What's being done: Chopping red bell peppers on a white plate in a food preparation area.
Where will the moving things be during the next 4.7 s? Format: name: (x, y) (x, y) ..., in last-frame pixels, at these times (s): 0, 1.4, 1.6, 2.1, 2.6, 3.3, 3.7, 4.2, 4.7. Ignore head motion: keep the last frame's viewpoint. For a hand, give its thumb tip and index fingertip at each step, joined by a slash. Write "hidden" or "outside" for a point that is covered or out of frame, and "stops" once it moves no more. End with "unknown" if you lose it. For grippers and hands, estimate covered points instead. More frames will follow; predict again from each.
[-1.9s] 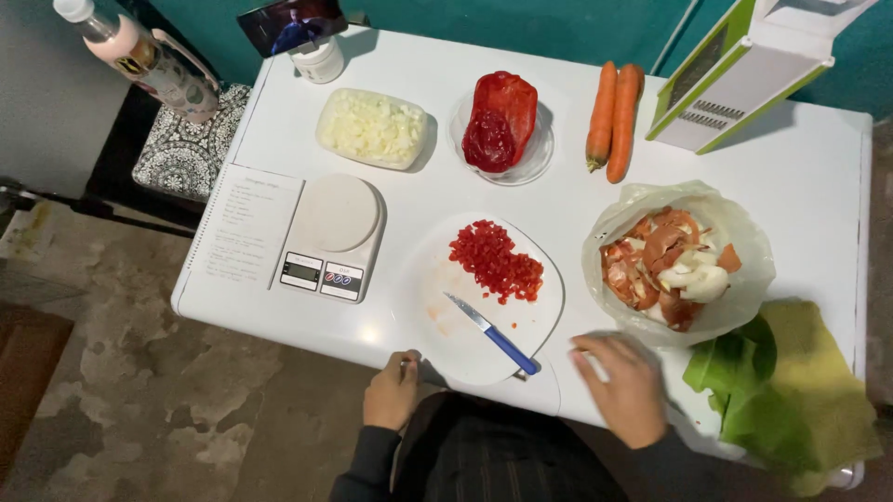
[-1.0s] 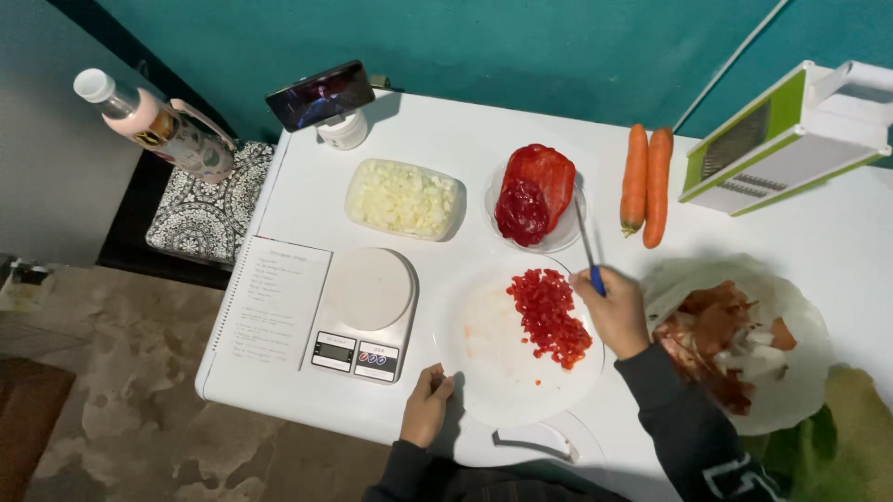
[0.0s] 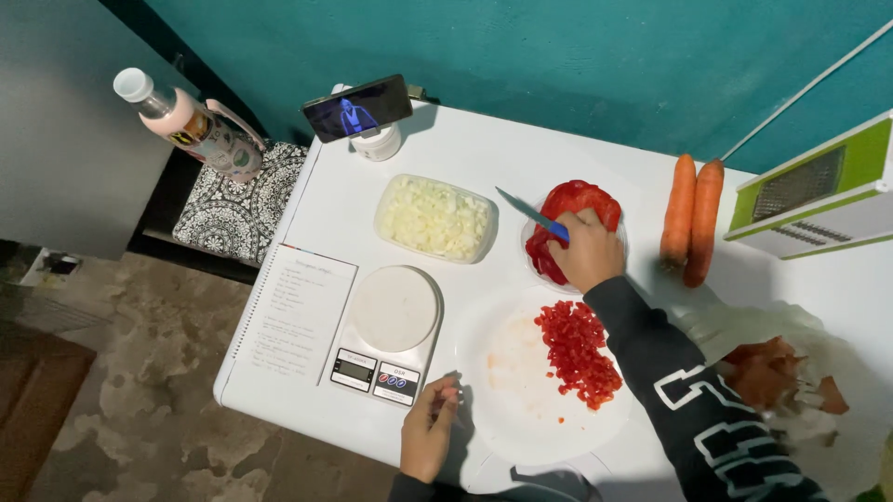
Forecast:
blue-handled knife: (541, 220) (578, 397) (567, 423) (552, 413) (550, 411) (567, 442) (560, 423) (538, 389) (574, 460)
red bell pepper piece: hidden (503, 387) (509, 390) (518, 385) stops
left hand: (455, 396)/(453, 381) (465, 424)/(471, 409) (489, 418)/(499, 401) (523, 418)/(526, 397) (536, 422)/(527, 386) (530, 415)/(529, 386) (529, 417)/(522, 390) stops
right hand: (552, 246)/(562, 225) (568, 431)/(575, 404) (571, 451)/(575, 410) (561, 449)/(557, 410) (555, 442)/(552, 401) (581, 493)/(574, 447) (571, 467)/(565, 423) (550, 431)/(544, 392) outside/(581, 460)

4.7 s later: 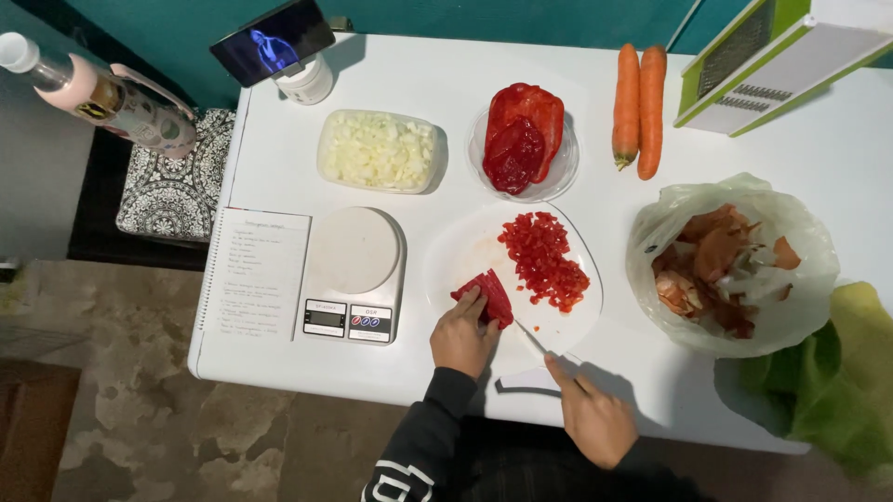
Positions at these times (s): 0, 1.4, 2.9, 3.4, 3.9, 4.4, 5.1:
blue-handled knife: (541, 350) (537, 346) (503, 317) (506, 316) (542, 351) (496, 311) (521, 343)
right hand: (567, 391)/(549, 350) (560, 385)/(546, 346) (516, 348)/(511, 317) (521, 349)/(511, 317) (561, 391)/(548, 353) (514, 344)/(502, 313) (544, 382)/(529, 347)

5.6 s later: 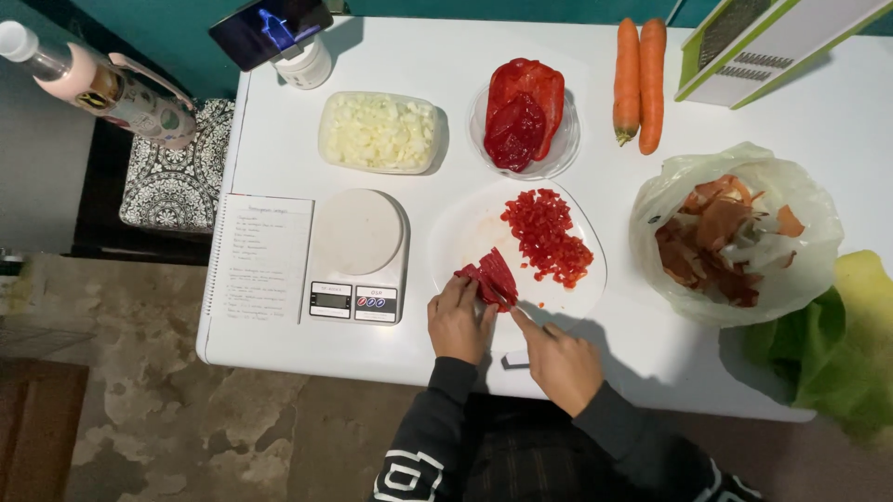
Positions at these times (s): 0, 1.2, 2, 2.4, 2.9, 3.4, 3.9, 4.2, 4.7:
blue-handled knife: (511, 307) (528, 326) (530, 331) (497, 308) (505, 318) (536, 339) (519, 317) (529, 317) (577, 322)
red bell pepper piece: (490, 279) (489, 282) (491, 281) (492, 280) (492, 282) (496, 279) (508, 282) (521, 279) (519, 280)
left hand: (493, 309)/(474, 283) (491, 311)/(471, 284) (481, 306)/(478, 298) (477, 310)/(476, 301) (478, 308)/(476, 302) (477, 308)/(476, 297) (469, 305)/(478, 279) (491, 292)/(511, 262) (511, 293)/(511, 268)
right hand: (534, 341)/(518, 309) (550, 360)/(534, 326) (561, 370)/(540, 333) (525, 341)/(506, 305) (538, 359)/(515, 320) (563, 376)/(546, 341) (543, 362)/(524, 321) (552, 362)/(537, 320) (591, 362)/(581, 323)

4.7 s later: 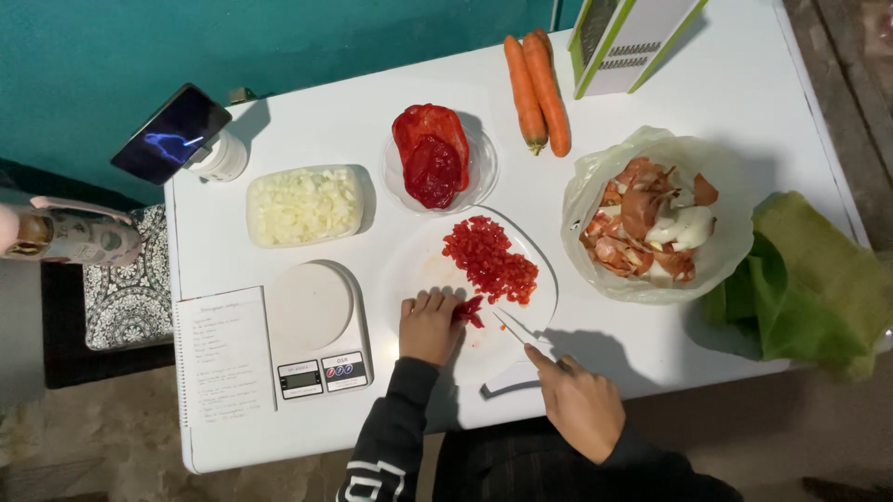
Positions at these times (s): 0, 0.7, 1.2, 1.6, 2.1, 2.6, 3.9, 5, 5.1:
blue-handled knife: (525, 342) (490, 329) (478, 316) (494, 312) (468, 314) (489, 309) (481, 305) (494, 334) (482, 322)
red bell pepper piece: (467, 310) (462, 308) (462, 306) (460, 312) (457, 309) (455, 318) (450, 327) (453, 318) (453, 327)
left hand: (463, 324)/(456, 301) (462, 314)/(458, 304) (461, 316)/(460, 311) (465, 318)/(457, 311) (461, 319)/(457, 315) (462, 323)/(454, 316) (455, 329)/(449, 320) (454, 332)/(452, 329) (455, 332)/(453, 328)
right hand: (547, 379)/(529, 341) (509, 365)/(496, 327) (510, 356)/(486, 321) (524, 349)/(501, 316) (502, 347)/(477, 316) (520, 344)/(494, 313) (510, 338)/(487, 307) (529, 361)/(501, 333) (521, 346)/(494, 319)

